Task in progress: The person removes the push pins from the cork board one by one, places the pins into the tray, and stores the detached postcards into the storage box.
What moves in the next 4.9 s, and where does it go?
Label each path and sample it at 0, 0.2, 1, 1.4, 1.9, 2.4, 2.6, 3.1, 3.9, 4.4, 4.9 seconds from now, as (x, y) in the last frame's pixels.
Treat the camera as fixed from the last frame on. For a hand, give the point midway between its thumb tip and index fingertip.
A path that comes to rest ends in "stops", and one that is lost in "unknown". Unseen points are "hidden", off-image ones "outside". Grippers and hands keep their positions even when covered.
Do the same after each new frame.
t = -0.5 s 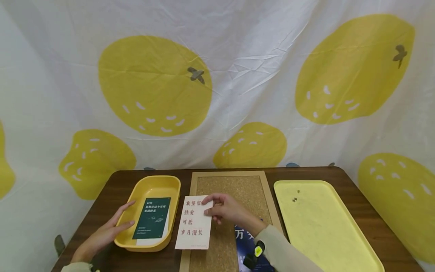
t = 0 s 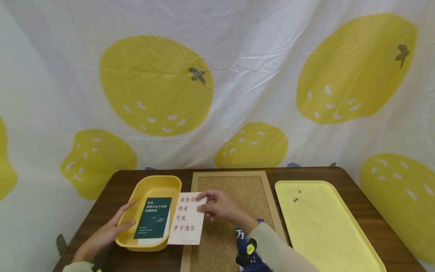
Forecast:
pale pink postcard with red writing: (188, 218) (184, 216) (177, 212) (171, 214) (167, 216) (164, 217) (163, 217) (160, 217) (157, 218) (157, 219) (155, 222)
right hand: (201, 201) (198, 199) (190, 198) (185, 199) (181, 200) (178, 201) (177, 201) (173, 203) stops

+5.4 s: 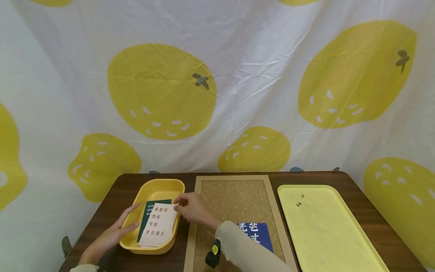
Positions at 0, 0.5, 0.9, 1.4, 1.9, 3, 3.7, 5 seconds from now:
right hand: (179, 202) (186, 200) (191, 201) (200, 202) (210, 203) (233, 204) (250, 210) (251, 223)

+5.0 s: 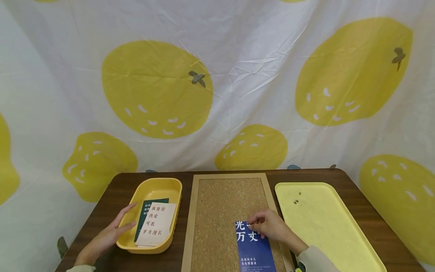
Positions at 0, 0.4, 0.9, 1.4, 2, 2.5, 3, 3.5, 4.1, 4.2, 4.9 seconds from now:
left hand: (145, 208) (145, 208) (144, 207) (140, 205) (156, 201) (180, 207) (198, 217) (215, 228) (228, 243) (229, 244) (243, 253)

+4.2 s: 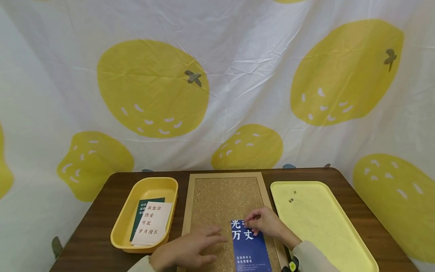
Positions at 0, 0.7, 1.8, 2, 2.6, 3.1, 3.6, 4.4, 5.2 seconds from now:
small metal push pin: (245, 223) (245, 223) (245, 223) (245, 223) (245, 222) (245, 223) (247, 220) (247, 220) (253, 216)
left hand: (225, 242) (239, 252) (242, 257) stops
right hand: (245, 219) (245, 220) (245, 220) (245, 220) (246, 220) (246, 220) (247, 216) (248, 216) (254, 212)

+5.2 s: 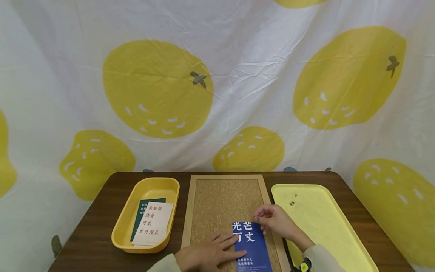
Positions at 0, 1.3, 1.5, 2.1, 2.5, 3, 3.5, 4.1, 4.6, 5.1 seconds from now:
small metal push pin: (254, 218) (287, 210) (290, 209) (296, 209) stops
right hand: (255, 214) (284, 206) (287, 205) (293, 206) stops

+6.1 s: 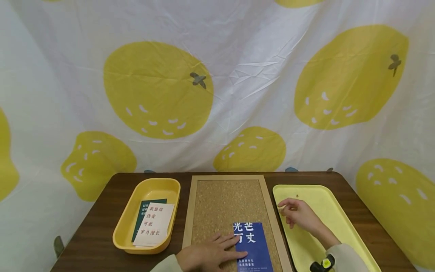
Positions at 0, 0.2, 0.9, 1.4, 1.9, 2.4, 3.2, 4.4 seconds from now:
right hand: (277, 205) (274, 207) (260, 216) (258, 217) (258, 217) (258, 218) (255, 217) (253, 229)

